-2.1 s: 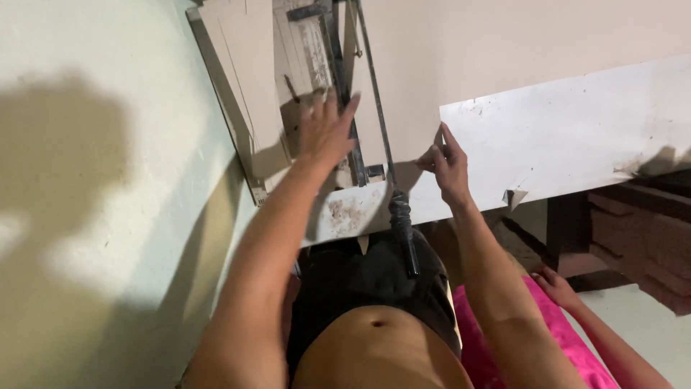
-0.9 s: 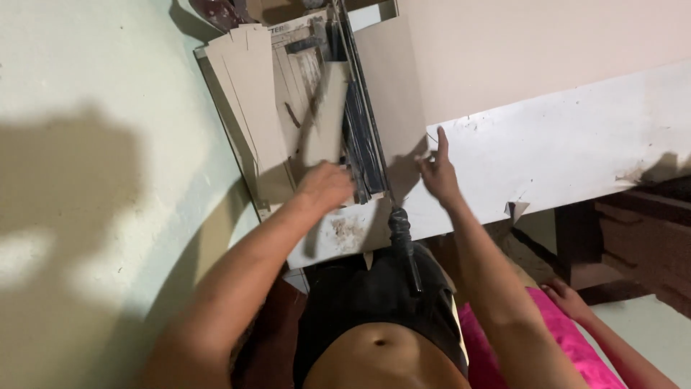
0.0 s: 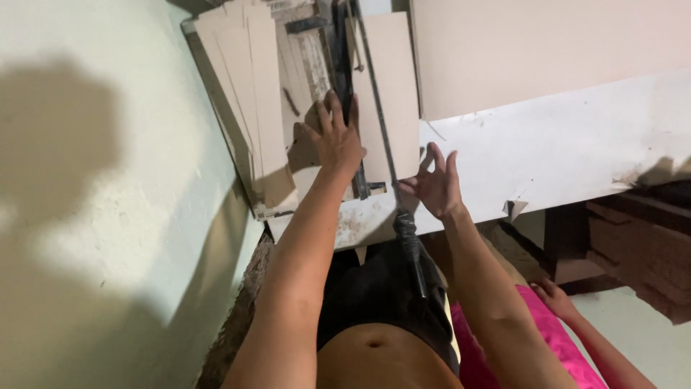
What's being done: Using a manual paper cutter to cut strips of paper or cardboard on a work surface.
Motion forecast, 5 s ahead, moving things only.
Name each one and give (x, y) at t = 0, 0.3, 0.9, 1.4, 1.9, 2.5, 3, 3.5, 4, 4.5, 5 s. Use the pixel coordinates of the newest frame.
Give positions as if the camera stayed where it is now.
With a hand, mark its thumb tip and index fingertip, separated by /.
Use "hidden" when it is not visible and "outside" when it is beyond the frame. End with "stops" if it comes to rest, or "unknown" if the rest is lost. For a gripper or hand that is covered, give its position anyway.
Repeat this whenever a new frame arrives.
beige cardboard sheet: (389, 97) (395, 97) (389, 98) (392, 94) (395, 95) (386, 87) (371, 98) (375, 93) (384, 91) (383, 85) (372, 100)
beige cardboard strip: hidden hidden hidden hidden (366, 92) (266, 93) (266, 94) (266, 94) (266, 94) hidden hidden
beige cardboard strip: hidden hidden hidden hidden hidden hidden hidden hidden (358, 93) (275, 105) (273, 104)
left hand: (363, 148)/(353, 104) (364, 148)/(352, 118) (374, 160)/(355, 105) (362, 161)/(354, 103) (395, 144)/(369, 100) (286, 160)/(286, 160) (318, 149)/(324, 121) (363, 160)/(351, 103) (364, 157)/(369, 111) (294, 181)/(300, 186) (333, 173)/(338, 164)
right hand: (457, 151)/(434, 142) (414, 161)/(416, 156) (402, 155)/(414, 130) (369, 262)/(409, 204) (398, 247)/(406, 207) (401, 142)/(414, 136) (400, 151)/(398, 125) (412, 185)/(416, 154) (383, 239)/(402, 209) (387, 156)/(405, 140) (378, 156)/(386, 134)

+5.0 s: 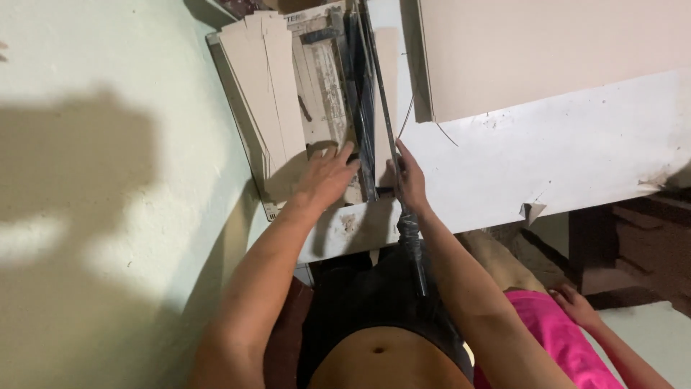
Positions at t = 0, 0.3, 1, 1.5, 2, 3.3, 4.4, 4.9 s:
beige cardboard sheet: (383, 106) (370, 97) (369, 95) (372, 97) (375, 103) hidden hidden hidden
stack of beige cardboard strips: (268, 108) (268, 108) (268, 108) (268, 108) (268, 108) (284, 115) (286, 109) (292, 113)
left hand: (345, 175)/(350, 167) (367, 159)/(371, 131) (369, 142)/(365, 105) (371, 155)/(368, 106) (397, 155)/(394, 148) (317, 90)/(241, 70) (298, 89)/(237, 70) (288, 58)/(243, 48)
right hand: (389, 159)/(397, 138) (394, 153)/(388, 151) (390, 154)/(385, 130) (394, 229)/(410, 202) (413, 261)/(421, 213) (475, 225)/(480, 207) (458, 208)/(496, 172) (458, 211)/(494, 174)

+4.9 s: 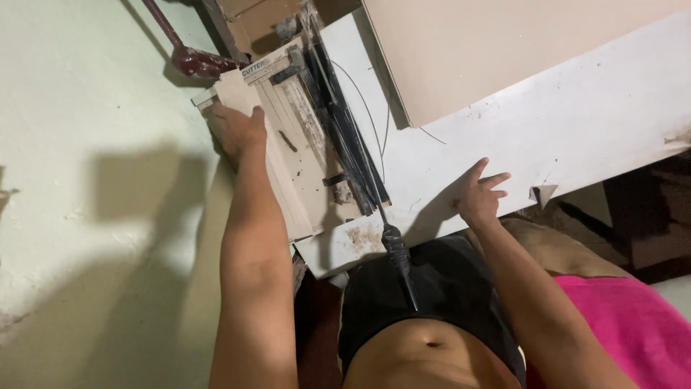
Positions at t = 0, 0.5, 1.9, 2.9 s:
left hand: (253, 104)/(213, 105) (285, 170)/(249, 166) (278, 162)/(256, 168) (280, 162)/(256, 168)

